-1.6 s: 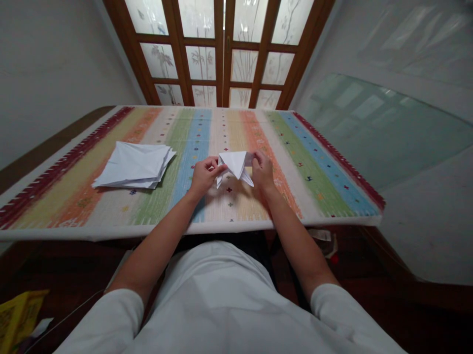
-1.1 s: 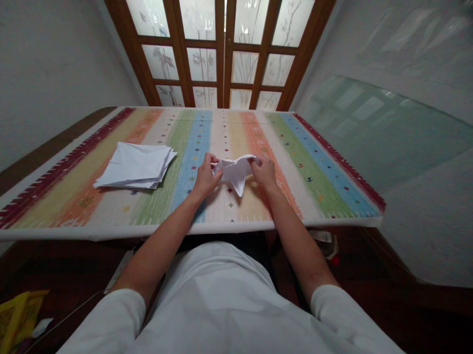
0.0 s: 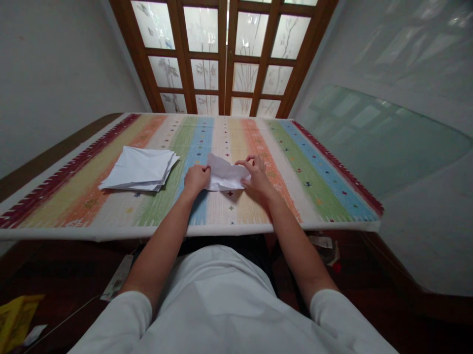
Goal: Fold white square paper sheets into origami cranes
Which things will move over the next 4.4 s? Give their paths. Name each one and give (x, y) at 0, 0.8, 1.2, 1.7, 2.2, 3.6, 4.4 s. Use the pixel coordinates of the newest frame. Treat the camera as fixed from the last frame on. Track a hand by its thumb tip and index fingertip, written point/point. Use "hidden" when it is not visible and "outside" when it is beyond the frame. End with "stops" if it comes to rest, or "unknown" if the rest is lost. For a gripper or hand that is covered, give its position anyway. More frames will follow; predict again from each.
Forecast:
white square paper sheet: (225, 175) (220, 183) (224, 181) (223, 184) (225, 185) (139, 164) (132, 165)
left hand: (208, 169)/(209, 176) (204, 175)/(201, 179) (227, 192)/(227, 179) (230, 199)/(224, 180) (215, 192)/(213, 182) (164, 166)/(156, 154) (200, 197)/(204, 177)
right hand: (243, 179)/(235, 165) (232, 196)/(238, 194) (229, 189)/(227, 183) (220, 188)/(212, 177) (232, 180)/(233, 166) (245, 189)/(246, 178) (235, 196)/(235, 172)

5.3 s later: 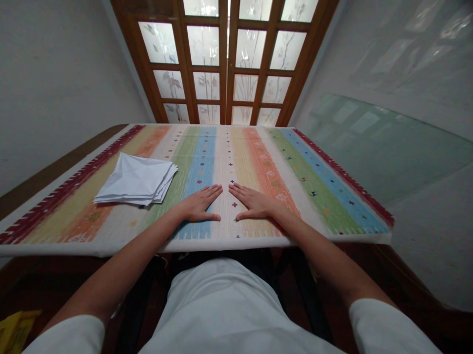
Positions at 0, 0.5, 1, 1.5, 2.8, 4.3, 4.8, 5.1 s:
white square paper sheet: (137, 177) (137, 177) (138, 174) (140, 169) (234, 188) (225, 190) stops
left hand: (221, 220)/(224, 190) (206, 190)/(204, 181) (161, 184)/(154, 182) (147, 174)/(144, 175) unknown
right hand: (234, 221)/(227, 189) (234, 219)/(227, 190) (237, 205)/(228, 186) (239, 193)/(232, 186) (253, 181)/(253, 182) (241, 193)/(239, 192) (240, 195)/(238, 188) (241, 197)/(239, 193)

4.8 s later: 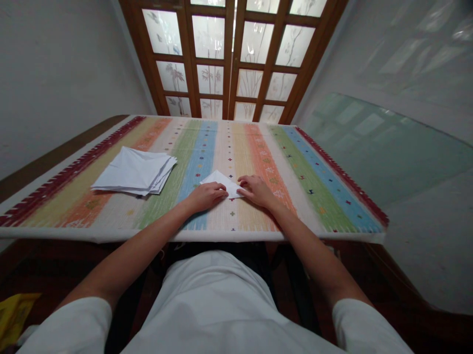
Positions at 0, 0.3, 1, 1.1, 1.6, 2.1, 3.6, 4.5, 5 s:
white square paper sheet: (222, 183) (223, 184) (220, 181) (229, 184) (232, 185) (222, 178) (233, 167) (232, 176) (232, 182)
left hand: (225, 196)/(227, 198) (226, 200)/(227, 199) (226, 194)/(225, 195) (228, 191)/(227, 191) (226, 170)/(223, 156) (211, 173)/(214, 162) (224, 174)/(225, 182) (223, 183)/(227, 180) (227, 184)/(224, 181)
right hand: (238, 191)/(236, 184) (239, 193)/(237, 189) (244, 192)/(240, 194) (244, 188)/(241, 189) (247, 160)/(244, 152) (234, 190)/(228, 185) (247, 166)/(244, 171) (237, 180)/(237, 168) (232, 178)/(235, 174)

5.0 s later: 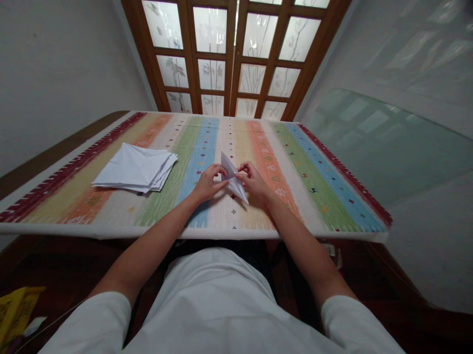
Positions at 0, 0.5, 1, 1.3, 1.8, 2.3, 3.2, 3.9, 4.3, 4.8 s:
white square paper sheet: (234, 180) (236, 185) (234, 185) (235, 186) (239, 188) (240, 187) (240, 184) (230, 173) stops
left hand: (228, 182)/(225, 178) (232, 185)/(230, 177) (233, 186)/(234, 168) (233, 188)/(234, 170) (231, 191)/(240, 179) (233, 195)/(244, 177) (228, 198)/(235, 189) (221, 176)/(217, 178) (225, 175)/(216, 165) (217, 169)/(218, 168)
right hand: (233, 176)/(237, 171) (235, 173)/(235, 177) (234, 174)/(234, 176) (234, 176)/(237, 172) (238, 176)/(241, 173) (236, 176)/(243, 172) (248, 171)/(244, 170) (246, 173)/(246, 178) (238, 177)/(245, 167) (236, 180)/(232, 172)

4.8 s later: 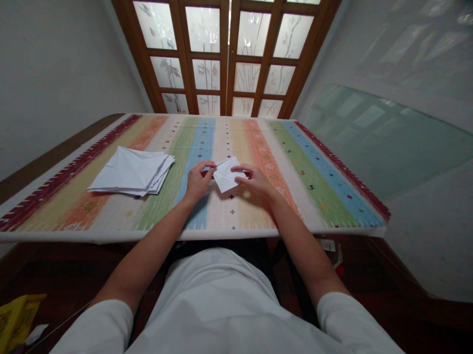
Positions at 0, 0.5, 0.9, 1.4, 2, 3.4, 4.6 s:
white square paper sheet: (228, 174) (231, 182) (230, 184) (231, 185) (232, 185) (231, 184) (228, 181)
left hand: (214, 169)/(216, 168) (222, 189)/(229, 189) (220, 194)/(226, 193) (224, 188)/(225, 185) (224, 188)/(225, 188) (223, 189)/(226, 185) (219, 186)/(222, 184)
right hand: (234, 180)/(230, 172) (236, 194)/(232, 183) (233, 196)/(235, 194) (234, 184)/(232, 179) (236, 180)/(234, 177) (235, 183)/(232, 172) (238, 186)/(236, 187)

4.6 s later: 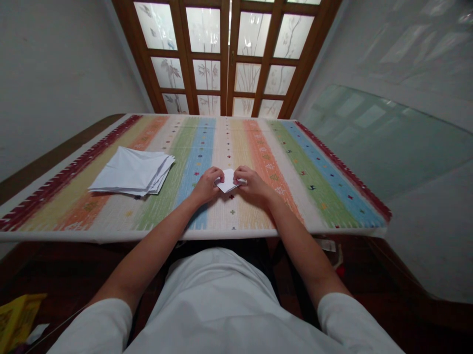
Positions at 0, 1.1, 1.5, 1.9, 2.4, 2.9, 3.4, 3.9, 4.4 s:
left hand: (219, 186)/(223, 184) (222, 187)/(224, 187) (221, 187)/(226, 177) (223, 187)/(224, 183) (222, 187)/(223, 182) (224, 190)/(223, 184) (229, 199)/(227, 180) (231, 198)/(228, 179) (230, 195)/(225, 173)
right hand: (238, 186)/(236, 187) (234, 181)/(231, 177) (230, 182)/(227, 180) (232, 183)/(228, 183) (233, 186)/(233, 186) (238, 181)/(235, 178) (238, 180)/(237, 182) (237, 176)/(236, 173) (233, 166)/(237, 171)

